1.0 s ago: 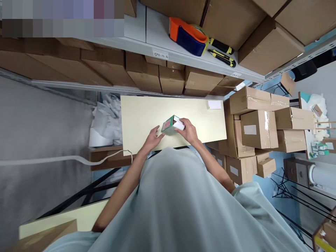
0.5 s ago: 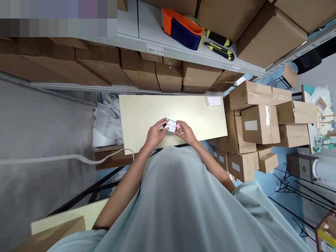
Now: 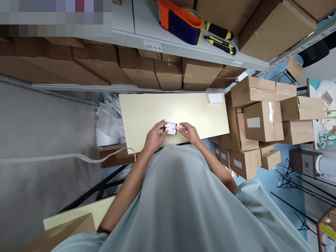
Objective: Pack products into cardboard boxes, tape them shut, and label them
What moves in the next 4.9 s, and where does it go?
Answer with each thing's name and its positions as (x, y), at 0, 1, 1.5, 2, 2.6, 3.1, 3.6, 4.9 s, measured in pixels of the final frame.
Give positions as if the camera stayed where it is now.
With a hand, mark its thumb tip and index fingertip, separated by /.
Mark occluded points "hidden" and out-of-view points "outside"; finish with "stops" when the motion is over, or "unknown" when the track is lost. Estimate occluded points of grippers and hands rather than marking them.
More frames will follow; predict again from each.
green and white product box: (171, 129) (168, 124) (167, 121) (166, 122) (179, 126) (184, 122) stops
pink tumbler: hidden hidden hidden hidden (169, 113) (161, 123) (160, 129) (164, 122)
left hand: (167, 130)/(168, 123) (169, 121)/(176, 116) (172, 118)/(179, 115) (179, 110)/(178, 100) (161, 103)/(160, 102) (147, 119)/(147, 119) (141, 113)/(147, 108) (158, 110)/(156, 103)
right hand: (177, 130)/(177, 125) (179, 113)/(179, 114) (182, 105)/(181, 108) unknown

